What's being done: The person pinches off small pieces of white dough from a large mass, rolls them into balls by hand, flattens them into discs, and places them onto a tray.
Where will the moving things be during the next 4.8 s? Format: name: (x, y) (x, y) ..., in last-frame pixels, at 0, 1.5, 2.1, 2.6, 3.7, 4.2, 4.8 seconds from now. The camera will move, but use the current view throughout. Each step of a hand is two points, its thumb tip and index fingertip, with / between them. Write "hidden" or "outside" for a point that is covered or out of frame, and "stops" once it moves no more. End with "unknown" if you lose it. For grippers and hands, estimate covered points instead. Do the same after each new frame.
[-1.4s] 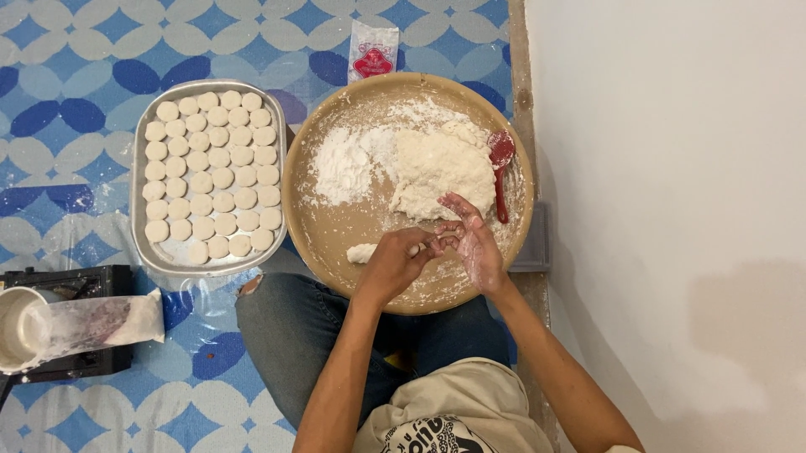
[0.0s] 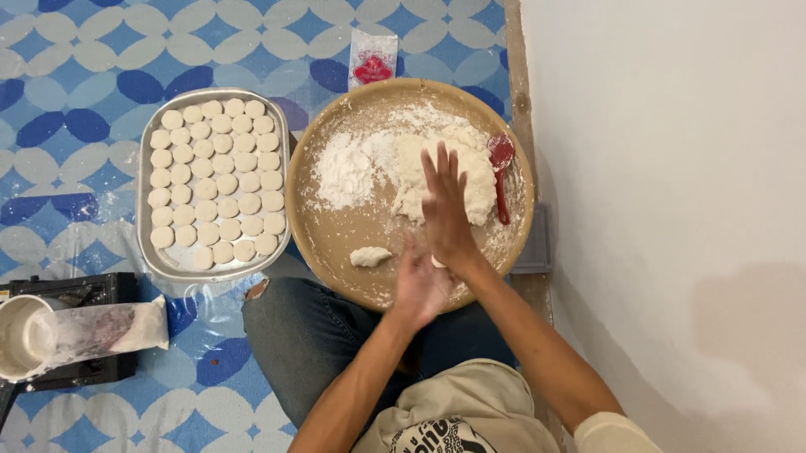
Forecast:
left hand: (398, 233)/(436, 223) (379, 237)/(386, 231) (443, 294)/(449, 258) (394, 272)/(392, 253) (384, 262)/(379, 244) (405, 260)/(406, 240) (409, 271)/(394, 245)
right hand: (417, 220)/(415, 161) (395, 282)/(391, 251) (448, 272)/(444, 239) (406, 275)/(391, 246) (397, 268)/(393, 238) (423, 274)/(421, 251) (414, 276)/(414, 255)

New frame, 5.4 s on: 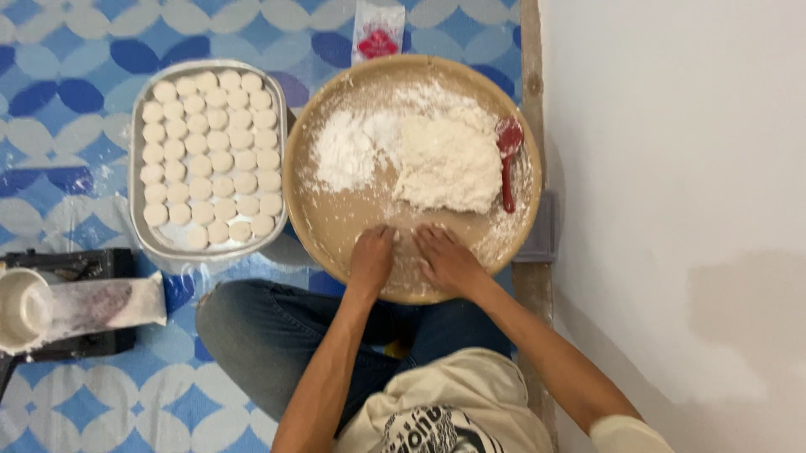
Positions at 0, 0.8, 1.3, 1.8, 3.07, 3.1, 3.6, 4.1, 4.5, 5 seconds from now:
small round white dough piece: hidden hidden hidden (417, 216) (422, 239) (423, 240) (424, 239) (428, 233) (426, 237) (433, 236)
left hand: (389, 244)/(394, 233) (388, 253)/(388, 231) (371, 247)/(366, 241) (374, 243)/(371, 232) (420, 244)/(415, 221) (421, 244)/(415, 221) (420, 238)/(420, 230) (424, 243)/(419, 232) (425, 239)/(420, 229) (429, 248)/(424, 236)
right hand: (421, 271)/(415, 244) (408, 281)/(398, 251) (381, 235)/(374, 206) (420, 256)/(417, 225) (419, 254)/(417, 221) (419, 255)/(416, 223) (429, 237)/(429, 211) (429, 235)/(434, 214) (427, 234)/(428, 211) (438, 232)/(442, 212)

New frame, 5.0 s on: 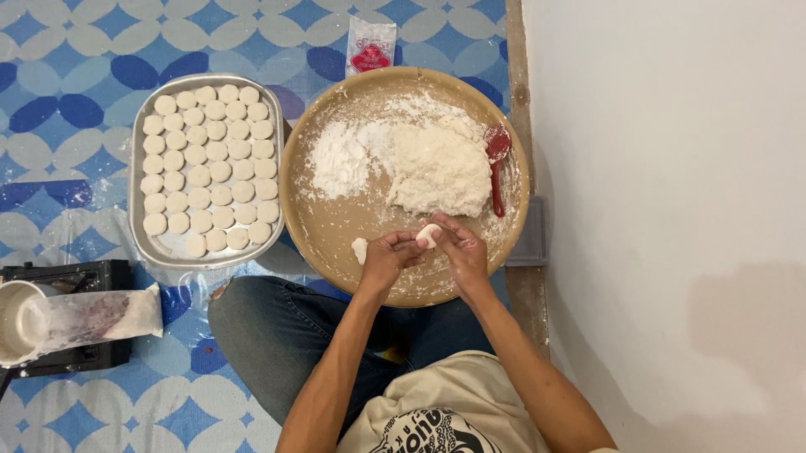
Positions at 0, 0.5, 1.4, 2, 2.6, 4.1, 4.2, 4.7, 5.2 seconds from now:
small round white dough piece: (428, 235) (424, 239) (425, 236) (422, 228) (418, 226) (419, 229) (421, 230) (418, 235) (406, 225)
left hand: (424, 247)/(420, 236) (428, 249)/(424, 241) (425, 245)/(423, 236) (421, 237)/(417, 224) (415, 234)/(415, 224) (421, 244)/(417, 226) (426, 248)/(421, 231) (425, 245)/(421, 232) (399, 226)/(392, 219)
right hand: (433, 231)/(436, 211) (431, 233)/(429, 216) (427, 231)/(429, 209) (428, 227)/(435, 198) (420, 230)/(424, 202) (425, 230)/(418, 209) (427, 232)/(423, 209) (420, 228)/(414, 210) (414, 229)/(410, 214)

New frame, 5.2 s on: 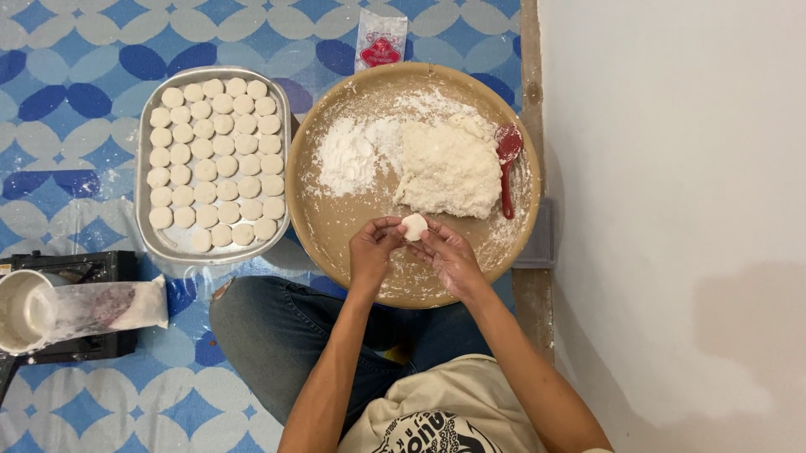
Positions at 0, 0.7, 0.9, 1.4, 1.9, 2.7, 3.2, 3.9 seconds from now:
small round white dough piece: (413, 226) (366, 213) (345, 212) (338, 211) (367, 204) (370, 212) (357, 204) (358, 202)
left hand: (406, 227)/(399, 220) (359, 201)/(367, 191) (318, 203)/(343, 191) (301, 209)/(336, 194) (326, 191)/(358, 185) (325, 203)/(364, 200) (351, 204)/(354, 211) (353, 199)/(358, 201)
right hand: (421, 230)/(417, 215) (399, 203)/(391, 190) (375, 185)/(370, 164) (358, 186)/(356, 159) (358, 240)/(349, 205) (368, 225)/(355, 203) (368, 234)/(354, 203) (365, 204)/(361, 180)

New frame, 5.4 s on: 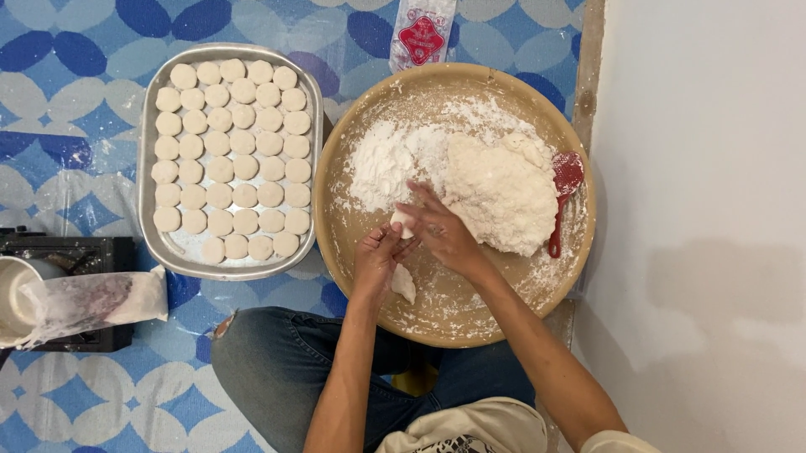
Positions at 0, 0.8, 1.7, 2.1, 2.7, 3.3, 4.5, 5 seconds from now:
small round white dough piece: (403, 223) (368, 244) (384, 248) (392, 251) (416, 254) (389, 242) (401, 226) (401, 226)
left hand: (396, 221)/(403, 222) (349, 222)/(369, 211) (369, 218)/(381, 208) (421, 243)/(422, 242) (425, 250)/(430, 250) (407, 232)/(415, 240) (400, 226)/(396, 217) (400, 228)/(395, 218)
right hand: (409, 220)/(396, 204) (393, 226)/(385, 198) (389, 300)/(381, 258) (397, 318)/(419, 295) (413, 318)/(433, 296) (434, 261)/(433, 256) (436, 228)/(436, 217) (432, 210)/(429, 222)

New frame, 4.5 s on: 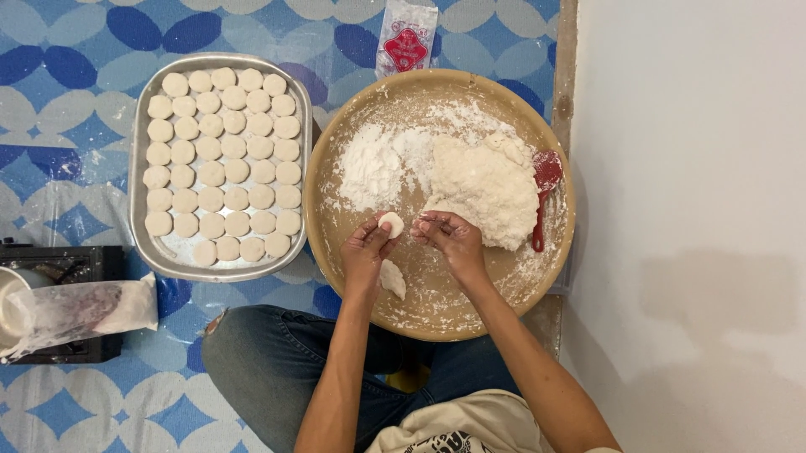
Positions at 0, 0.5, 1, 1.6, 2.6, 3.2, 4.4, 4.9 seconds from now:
small round white dough piece: (390, 225) (390, 226) (397, 222) (359, 223) (390, 218) (404, 224) (411, 239) (414, 240)
left hand: (389, 225)/(385, 217) (389, 227)/(384, 218) (387, 220)/(388, 217) (348, 218)/(356, 216) (368, 215)/(381, 222) (412, 234)/(408, 231) (417, 249)/(409, 235) (415, 241)/(413, 238)
right hand: (423, 225)/(424, 215) (420, 209)/(417, 221) (401, 236)/(392, 216) (387, 218)/(383, 189) (380, 257)/(374, 224) (412, 218)/(410, 205) (415, 237)/(420, 208) (422, 239)/(425, 213)

